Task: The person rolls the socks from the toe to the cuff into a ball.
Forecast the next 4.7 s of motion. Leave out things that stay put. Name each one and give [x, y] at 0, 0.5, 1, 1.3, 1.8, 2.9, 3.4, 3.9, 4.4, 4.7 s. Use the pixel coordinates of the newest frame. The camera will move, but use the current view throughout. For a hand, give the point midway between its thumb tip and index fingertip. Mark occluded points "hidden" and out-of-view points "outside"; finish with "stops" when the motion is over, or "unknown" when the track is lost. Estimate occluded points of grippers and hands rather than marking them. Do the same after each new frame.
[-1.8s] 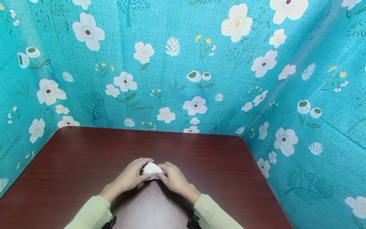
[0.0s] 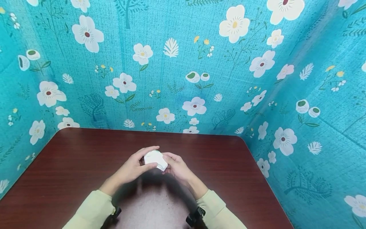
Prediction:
white sock bundle: [156, 160] [153, 156] [154, 153] [154, 153] [154, 153] [156, 151] [157, 152] [155, 151] [156, 154] [159, 157]
left hand: [160, 157] [158, 154] [157, 152] [157, 152] [154, 151] [155, 150] [155, 149] [153, 149] [156, 150] [158, 152]
right hand: [163, 156] [162, 156] [164, 154] [167, 154] [167, 157] [168, 152] [170, 150] [170, 149] [167, 154] [166, 159]

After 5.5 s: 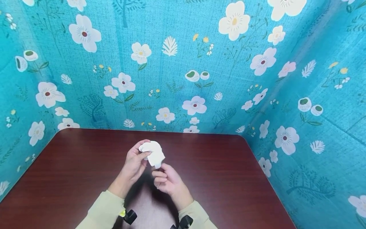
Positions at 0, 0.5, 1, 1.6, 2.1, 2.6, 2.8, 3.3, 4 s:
right hand: [159, 165] [152, 165] [153, 160] [156, 155] [155, 158] [162, 156] [160, 156] [160, 155] [167, 156]

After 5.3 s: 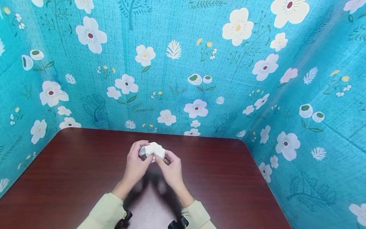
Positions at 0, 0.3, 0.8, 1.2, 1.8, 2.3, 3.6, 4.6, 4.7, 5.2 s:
white sock bundle: [153, 151] [152, 151] [150, 153] [148, 154] [148, 155] [146, 154] [147, 154] [148, 152] [149, 154] [153, 154]
right hand: [159, 154] [162, 155] [161, 157] [159, 159] [158, 163] [152, 168] [155, 164] [151, 162] [152, 162] [156, 163]

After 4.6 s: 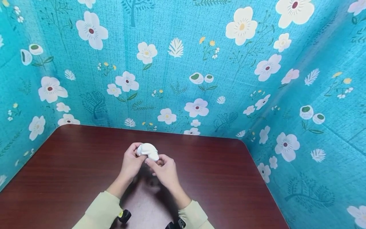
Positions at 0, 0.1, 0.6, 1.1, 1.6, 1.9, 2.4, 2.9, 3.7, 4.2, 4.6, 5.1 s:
white sock bundle: [148, 151] [150, 153] [153, 153] [153, 155] [151, 157] [148, 159] [146, 159] [149, 157] [158, 150] [157, 153] [156, 153] [157, 156]
left hand: [149, 151] [151, 152] [154, 155] [156, 159] [148, 151] [141, 151] [141, 146] [141, 149] [152, 142] [154, 140] [158, 148] [155, 151]
right hand: [152, 161] [152, 161] [156, 162] [157, 165] [155, 165] [154, 168] [151, 168] [153, 165] [159, 155] [158, 159] [157, 159] [161, 163]

